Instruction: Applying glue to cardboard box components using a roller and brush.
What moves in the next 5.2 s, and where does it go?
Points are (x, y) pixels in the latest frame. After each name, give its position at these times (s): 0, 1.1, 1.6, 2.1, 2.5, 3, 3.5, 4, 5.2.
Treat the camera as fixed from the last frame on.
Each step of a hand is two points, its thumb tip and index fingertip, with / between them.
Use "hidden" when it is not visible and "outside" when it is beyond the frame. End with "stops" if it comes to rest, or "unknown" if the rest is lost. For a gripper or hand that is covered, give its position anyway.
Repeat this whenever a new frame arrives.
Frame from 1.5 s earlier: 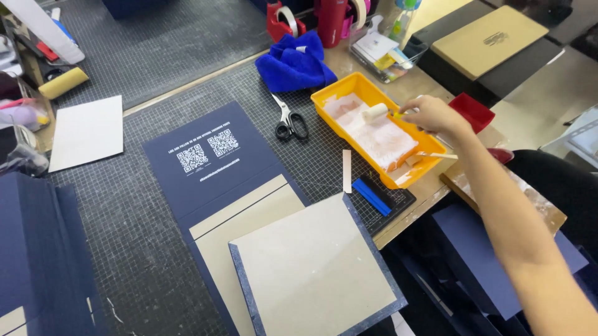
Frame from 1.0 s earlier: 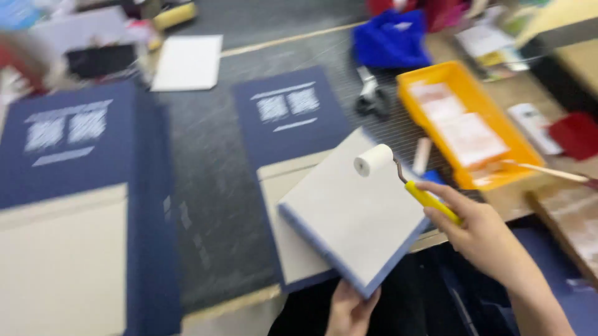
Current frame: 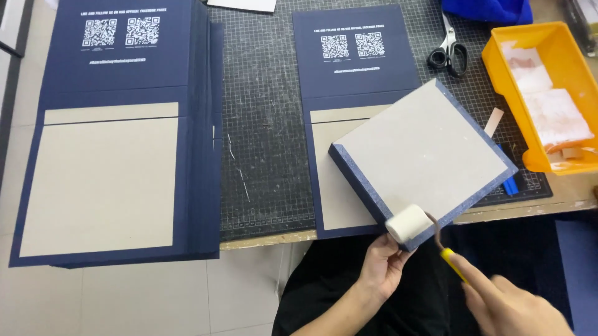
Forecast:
navy box tray with grey cardboard base: (423, 163) (421, 163) (417, 165) (416, 166) (416, 167) (409, 167) (413, 166) (413, 170) hidden
glue roller with yellow handle: (445, 252) (452, 227) (425, 167) (473, 198) (486, 191) (467, 131) (529, 190) (489, 96) (582, 122)
left hand: (399, 236)/(402, 231) (394, 233)/(400, 232) (389, 232)/(399, 230) (389, 235)/(395, 231) stops
right hand: (468, 296)/(453, 249) (477, 266)/(459, 227) (450, 191)/(432, 168) (494, 226)/(479, 199) (507, 218)/(490, 194) (488, 147)/(469, 136) (551, 211)/(531, 190) (507, 107)/(490, 98) outside/(588, 122)

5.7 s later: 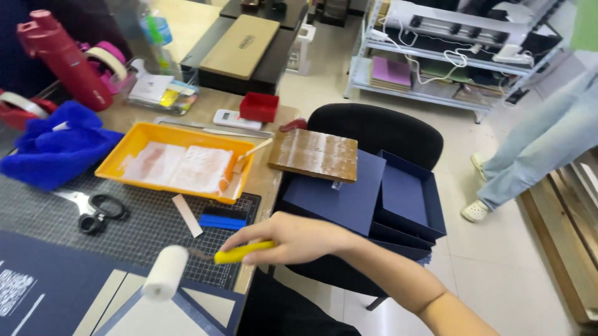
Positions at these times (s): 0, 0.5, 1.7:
navy box tray with grey cardboard base: hidden (182, 307) outside
glue roller with yellow handle: (215, 259) (226, 277) (150, 296)
right hand: (243, 258)/(219, 245) (254, 286)/(231, 274) (167, 301)/(157, 289)

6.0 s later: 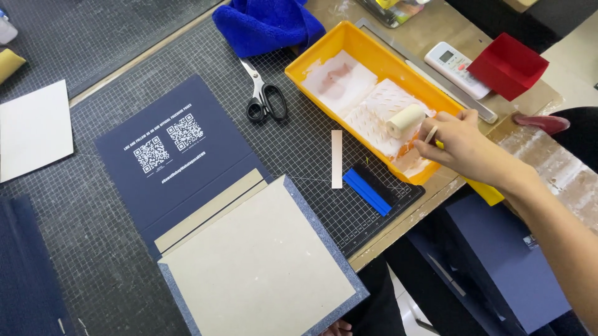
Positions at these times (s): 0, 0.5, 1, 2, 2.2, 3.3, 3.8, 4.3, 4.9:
navy box tray with grey cardboard base: hidden hidden (267, 267) (275, 261) (275, 263) (271, 279) (278, 274) (279, 271) (287, 264)
flat brush with wooden handle: (430, 136) (434, 141) (440, 143) (483, 164) (369, 224) (200, 323) outside outside outside
right hand: (414, 148)/(424, 152) (421, 150)/(434, 156) (427, 150)/(437, 156) (514, 141)/(498, 160) (394, 219)/(384, 219) (198, 322)/(202, 322) outside outside outside

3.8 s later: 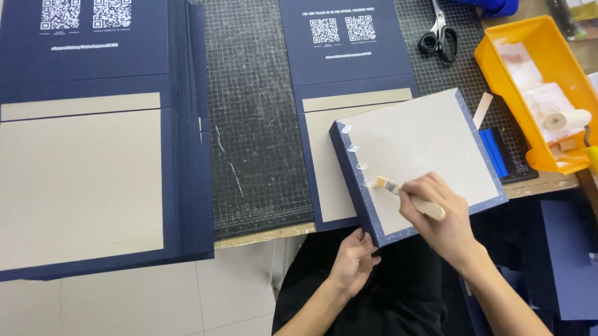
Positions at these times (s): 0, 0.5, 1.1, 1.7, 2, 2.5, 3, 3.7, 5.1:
flat brush with wooden handle: (407, 197) (432, 231) (490, 219) (390, 120) (363, 128) (364, 136) (376, 155) (431, 230) (472, 211)
left hand: (374, 233)/(378, 229) (373, 233)/(380, 226) (373, 245)/(365, 238) (375, 228)/(376, 230) (374, 228)/(382, 224) (375, 228)/(382, 223) (374, 229)/(379, 224) (376, 232)/(378, 228) (373, 224)/(380, 222)
right hand: (397, 196)/(401, 199) (414, 229)/(418, 230) (474, 213)/(473, 221) (380, 117)/(381, 117) (359, 129)/(360, 129) (360, 132)/(362, 136) (369, 152)/(373, 157) (415, 228)/(420, 239) (466, 205)/(468, 210)

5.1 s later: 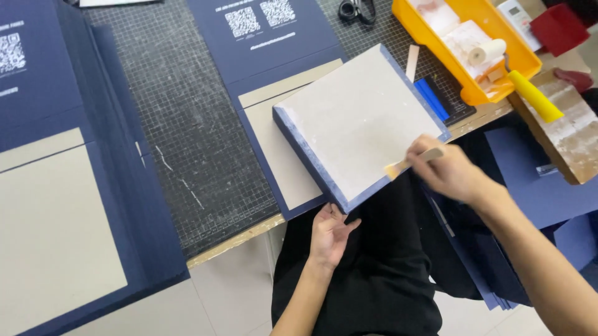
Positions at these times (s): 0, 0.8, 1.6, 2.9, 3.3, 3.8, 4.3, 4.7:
flat brush with wooden handle: (413, 161) (355, 178) (339, 159) (315, 126) (315, 111) (315, 95) (325, 70) (318, 74)
right hand: (407, 158)/(410, 162) (352, 176)/(355, 181) (336, 155)/(339, 159) (312, 120)/(313, 128) (314, 105)/(315, 115) (308, 90)/(313, 98) (317, 68)/(322, 79) (312, 68)/(319, 81)

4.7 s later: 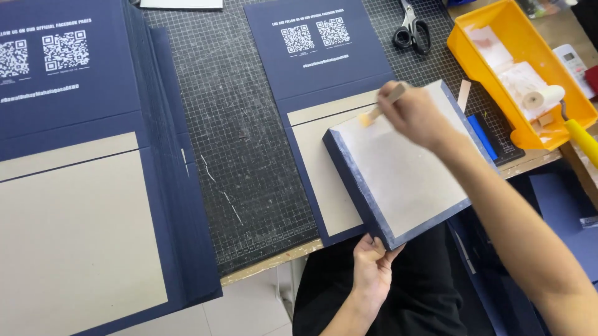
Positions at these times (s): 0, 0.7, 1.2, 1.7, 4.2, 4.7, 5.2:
navy box tray with grey cardboard base: (411, 163) (413, 161) (412, 158) (413, 156) hidden hidden (354, 186)
flat brush with wooden handle: (383, 105) (354, 133) (377, 184) (423, 251) (568, 116) (568, 116) outside
right hand: (378, 98)/(382, 111) (343, 133)/(351, 130) (368, 183)/(373, 184) (415, 249)/(415, 245) (558, 119)/(562, 127) (572, 118)/(563, 121) outside

